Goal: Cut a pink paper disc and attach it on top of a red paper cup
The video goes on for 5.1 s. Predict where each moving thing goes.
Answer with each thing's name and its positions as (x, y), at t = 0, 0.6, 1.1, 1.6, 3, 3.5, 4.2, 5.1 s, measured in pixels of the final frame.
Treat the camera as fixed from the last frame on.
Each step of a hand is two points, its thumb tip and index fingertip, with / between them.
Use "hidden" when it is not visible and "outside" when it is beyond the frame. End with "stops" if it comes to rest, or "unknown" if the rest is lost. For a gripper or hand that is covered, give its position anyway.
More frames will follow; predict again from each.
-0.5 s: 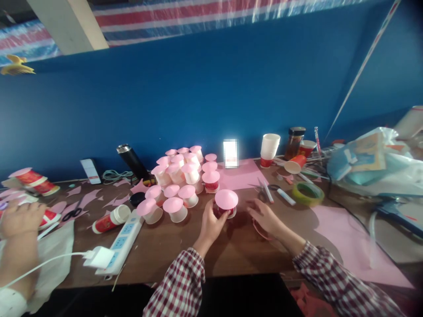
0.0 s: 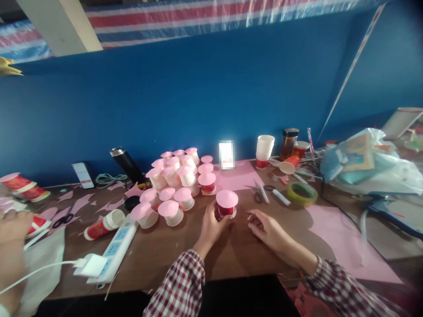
curved pink paper scrap: (253, 229) (251, 224) (266, 242) stops
white marker with red cap: (264, 194) (264, 194) (264, 194) (264, 194) (264, 194) (263, 192) (264, 205) (265, 196)
left hand: (227, 215)/(219, 200) (205, 252)/(206, 248) (247, 280)/(252, 263) (267, 291)/(277, 293) (271, 228)/(274, 229) (269, 223)/(274, 226) (269, 211)/(271, 207) (262, 207)/(265, 216)
right hand: (251, 223)/(246, 215) (258, 236)/(257, 234) (262, 279)/(254, 278) unknown

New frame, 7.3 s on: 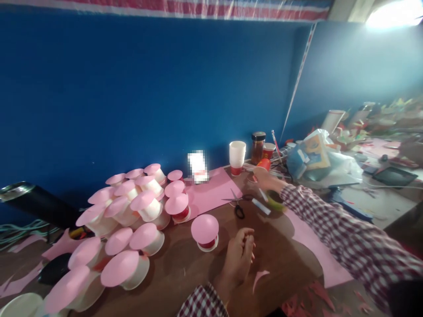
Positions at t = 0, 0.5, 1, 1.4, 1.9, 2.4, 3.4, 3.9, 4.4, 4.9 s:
white marker with red cap: (260, 189) (259, 188) (257, 187) (257, 187) (257, 187) (257, 187) (257, 187) (257, 187) (253, 204) (248, 221)
white marker with blue label: (261, 206) (261, 206) (258, 217) (254, 228) (246, 232) (247, 231) (247, 231) (247, 231) (242, 222) (236, 223)
left hand: (251, 234)/(254, 232) (252, 237)/(255, 233) (252, 237)/(257, 235) (253, 238)/(249, 224) (254, 235)/(249, 222) (246, 234)/(247, 223) (249, 234)/(251, 228) (247, 236)/(251, 232) (242, 231)/(246, 226) (244, 230)/(244, 219)
right hand: (251, 183)/(255, 180) (246, 180)/(247, 174) unknown

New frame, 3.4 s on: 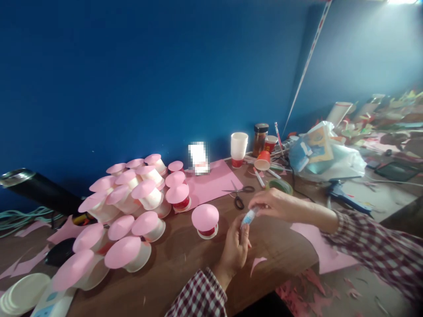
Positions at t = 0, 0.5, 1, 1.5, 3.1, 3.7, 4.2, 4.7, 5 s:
white marker with red cap: (259, 178) (259, 178) (254, 193) (249, 209) (278, 144) hidden hidden hidden hidden
white marker with blue label: (249, 217) (248, 219) (244, 213) (239, 212) (276, 138) hidden hidden hidden hidden
left hand: (248, 223)/(250, 218) (247, 225)/(251, 222) (242, 220)/(246, 216) (244, 219)/(244, 210) (260, 235)/(249, 214) (261, 241)/(251, 220) (261, 244)/(251, 220) (261, 244)/(260, 223) (268, 254)/(270, 251)

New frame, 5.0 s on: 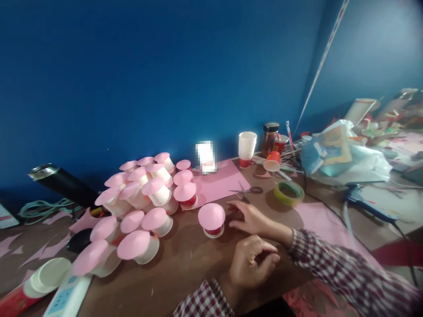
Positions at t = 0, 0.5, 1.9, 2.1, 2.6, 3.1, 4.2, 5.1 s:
red paper cup with pink disc on top: (212, 219) (195, 219) (183, 215) stops
black-handled scissors: (245, 193) (245, 193) (256, 196) (263, 199) (261, 201) (261, 199) (254, 189) (254, 189)
pink paper sheet with curved cut edge: (327, 229) (327, 229) (327, 229) (327, 229) (327, 229) (327, 229) (327, 229) (310, 240)
left hand: (276, 257)/(278, 255) (218, 274)/(224, 273) (237, 195)/(230, 187) (240, 195)/(239, 192) (248, 234)/(256, 223) outside (255, 227)/(258, 224) (260, 232)/(264, 228)
right hand: (232, 225)/(226, 205) (206, 227)/(205, 215) (268, 198)/(261, 194) (275, 203)/(270, 202) (276, 208)/(270, 208) (270, 209)/(263, 209) (303, 268)/(299, 267) (311, 255)/(297, 241)

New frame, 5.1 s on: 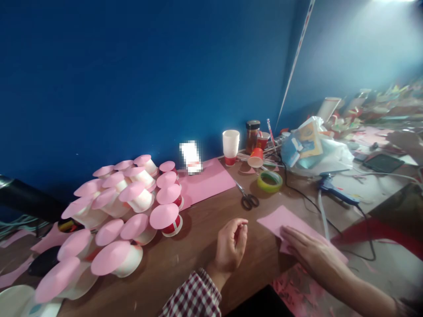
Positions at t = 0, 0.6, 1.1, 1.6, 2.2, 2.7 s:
pink paper sheet with curved cut edge: (291, 229) (238, 195) (210, 184) (205, 184) (202, 185) (200, 186)
left hand: (244, 228)/(248, 223) (219, 206)/(213, 202) (205, 195)/(200, 188) (214, 204)/(213, 195) (214, 207)/(206, 197) (215, 208)/(204, 197)
right hand: (292, 243)/(279, 232) (239, 210)/(226, 208) (219, 197)/(214, 189) (211, 191)/(210, 186) (211, 188)/(213, 184) (208, 186)/(211, 183)

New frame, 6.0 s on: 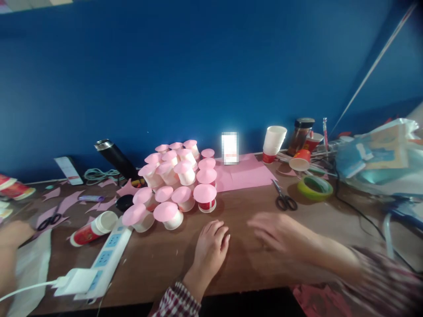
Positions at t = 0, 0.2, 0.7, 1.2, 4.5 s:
left hand: (225, 235)/(229, 230) (226, 236)/(229, 230) (226, 237)/(229, 230) (225, 237)/(229, 231) (157, 175)/(136, 164)
right hand: (255, 225)/(242, 215) (226, 205)/(219, 197) (291, 279)/(266, 257) (280, 277)/(264, 270) (168, 175)/(169, 167)

